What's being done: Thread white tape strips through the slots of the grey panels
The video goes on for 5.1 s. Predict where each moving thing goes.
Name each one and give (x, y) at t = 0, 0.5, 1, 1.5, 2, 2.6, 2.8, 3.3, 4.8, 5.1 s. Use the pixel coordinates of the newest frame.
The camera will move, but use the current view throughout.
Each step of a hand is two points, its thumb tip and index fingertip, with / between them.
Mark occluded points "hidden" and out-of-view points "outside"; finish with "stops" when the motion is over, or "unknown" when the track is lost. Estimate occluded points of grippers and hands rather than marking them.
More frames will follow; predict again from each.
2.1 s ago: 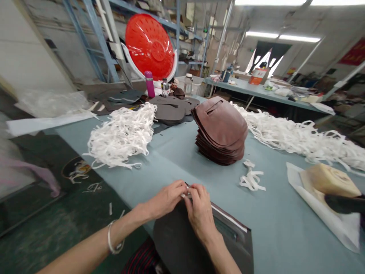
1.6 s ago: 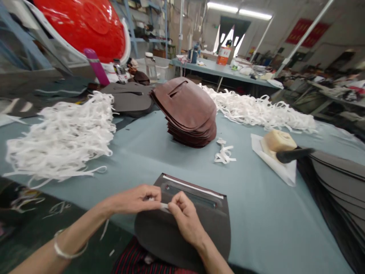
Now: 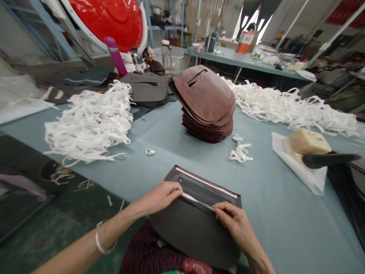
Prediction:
grey slotted panel with brown reverse: (197, 221) (197, 221) (197, 221) (197, 221) (197, 221) (197, 221) (195, 208) (192, 208) (191, 208) (195, 213)
white tape strip: (197, 202) (200, 198) (202, 195) (203, 194) (205, 195) (204, 193) (204, 193) (195, 186) (206, 195) (192, 187)
left hand: (182, 191)/(181, 198) (177, 187)/(176, 190) (176, 183)/(176, 186) (177, 186)/(180, 184) (175, 199)/(195, 190) (173, 192)/(192, 186) (187, 190)/(199, 185) (211, 198)/(220, 189) (197, 179)/(202, 176) (184, 170)/(176, 157)
right hand: (216, 209)/(215, 212) (222, 207)/(221, 207) (227, 206)/(227, 212) (230, 206)/(231, 213) (235, 211)/(233, 214) (234, 210)/(232, 209) (232, 195)/(229, 197) (228, 190)/(223, 192) (225, 197)/(226, 203) (198, 189)/(197, 190)

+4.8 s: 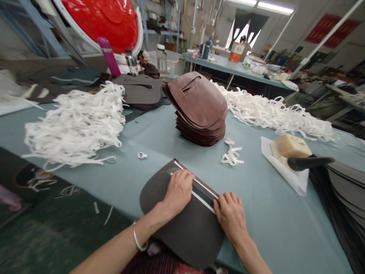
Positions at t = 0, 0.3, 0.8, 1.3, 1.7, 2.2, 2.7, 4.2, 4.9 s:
grey slotted panel with brown reverse: (184, 212) (188, 217) (186, 217) (174, 209) (179, 209) (177, 206) (176, 209) (189, 200) (181, 188)
white tape strip: (198, 198) (185, 190) (183, 191) (182, 185) (184, 184) (196, 198) (184, 187) (191, 203) (179, 190)
white tape strip: (142, 155) (142, 155) (142, 155) (142, 155) (142, 155) (142, 155) (142, 155) (142, 155) (180, 172)
left hand: (190, 183)/(194, 179) (177, 173)/(169, 160) (178, 180)/(176, 167) (167, 168)/(169, 157) (166, 182)/(167, 176) (164, 181)/(168, 172) (166, 184)/(176, 174) (173, 173)/(183, 169) (177, 171)/(177, 172)
right hand: (217, 200)/(218, 206) (191, 193)/(190, 194) (185, 194)/(188, 193) (195, 195)/(198, 197) (199, 196)/(204, 203) (178, 176)/(173, 175) (196, 205)/(190, 197) (170, 221)/(161, 222) (182, 178)/(182, 172)

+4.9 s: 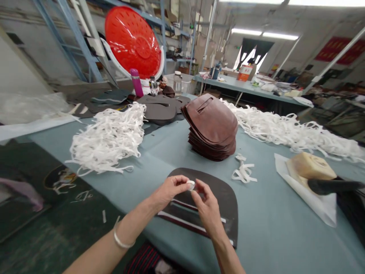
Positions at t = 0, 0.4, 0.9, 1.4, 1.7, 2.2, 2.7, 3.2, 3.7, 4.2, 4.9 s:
grey slotted panel with brown reverse: (202, 205) (202, 205) (202, 205) (202, 205) (202, 205) (202, 205) (202, 205) (202, 205) (202, 205) (202, 205) (190, 190)
white tape strip: (185, 205) (185, 205) (185, 205) (185, 205) (185, 205) (185, 205) (185, 205) (185, 205) (185, 205) (185, 205) (181, 188)
white tape strip: (190, 185) (200, 205) (179, 189) (191, 229) (191, 224) (189, 213) (187, 212) (187, 211) (187, 209) (187, 210) (187, 198)
left hand: (191, 184)/(190, 185) (192, 195)/(193, 198) (181, 185)/(183, 189) (198, 209)/(196, 209) (184, 222)/(181, 228) (169, 201)/(167, 206) (163, 196)/(161, 198) (161, 194)/(160, 196) (162, 195)/(165, 194) (155, 213)/(174, 202) (175, 197)/(178, 187)
right hand: (194, 192)/(194, 186) (206, 203)/(209, 210) (209, 210)/(212, 212) (194, 217)/(193, 218) (198, 227)/(203, 232) (210, 223)/(213, 233) (211, 225)/(213, 234) (212, 224)/(212, 232) (214, 224)/(214, 232) (217, 227)/(215, 232) (200, 209)/(198, 213)

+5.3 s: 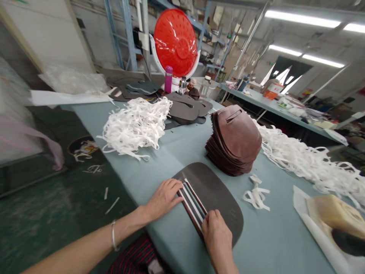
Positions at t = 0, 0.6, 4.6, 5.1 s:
grey slotted panel with brown reverse: (206, 202) (206, 209) (243, 131) (243, 131)
white tape strip: (196, 197) (205, 211) hidden hidden
white tape strip: (192, 202) (205, 226) hidden hidden
right hand: (210, 220)/(207, 222) (188, 193)/(182, 189) outside outside

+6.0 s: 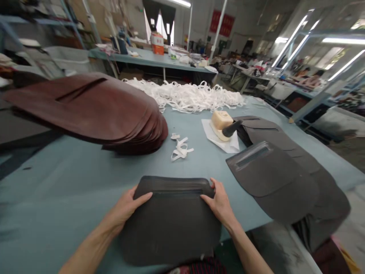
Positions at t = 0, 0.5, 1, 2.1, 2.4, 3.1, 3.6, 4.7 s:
grey slotted panel: (171, 218) (154, 239) (154, 220) (162, 220) stops
white tape strip: hidden hidden hidden (210, 157) (208, 166) (208, 160) (153, 212) (160, 193)
small tangle of white tape: (181, 149) (181, 149) (181, 149) (182, 155) (186, 155) (188, 148) (187, 156) (187, 156)
left hand: (152, 195)/(153, 188) (104, 239)/(126, 214) (127, 214)/(130, 209) (179, 155)/(184, 154) (176, 156)/(183, 149) (188, 154)/(186, 137) (162, 211)/(163, 186) (124, 198)/(123, 204)
right hand: (205, 194)/(211, 178) (205, 211)/(200, 206) (192, 206)/(190, 195) (217, 167)/(217, 170) (224, 162)/(221, 164) (209, 167)/(205, 167) (160, 216)/(167, 224) (190, 188)/(191, 193)

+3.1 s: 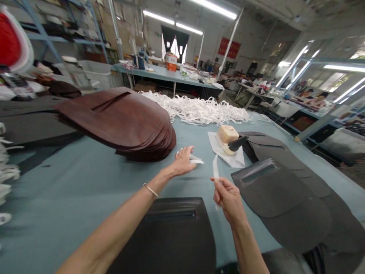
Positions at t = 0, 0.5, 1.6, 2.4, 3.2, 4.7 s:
grey slotted panel: (168, 240) (168, 240) (168, 240) (168, 240) (139, 245) (137, 256)
white tape strip: (216, 174) (161, 222) (166, 203) (171, 203) (170, 204) (159, 204)
small tangle of white tape: (195, 160) (193, 168) stops
left hand: (196, 165)/(194, 149) (170, 222)/(172, 196) (131, 205)/(129, 211) (135, 209)/(141, 202) (131, 206)/(136, 196) (139, 215)/(148, 201)
right hand: (217, 181)/(212, 181) (167, 227)/(172, 237) (195, 201)/(196, 206) (200, 201)/(198, 196) (146, 197)/(141, 196) (169, 200)/(170, 200)

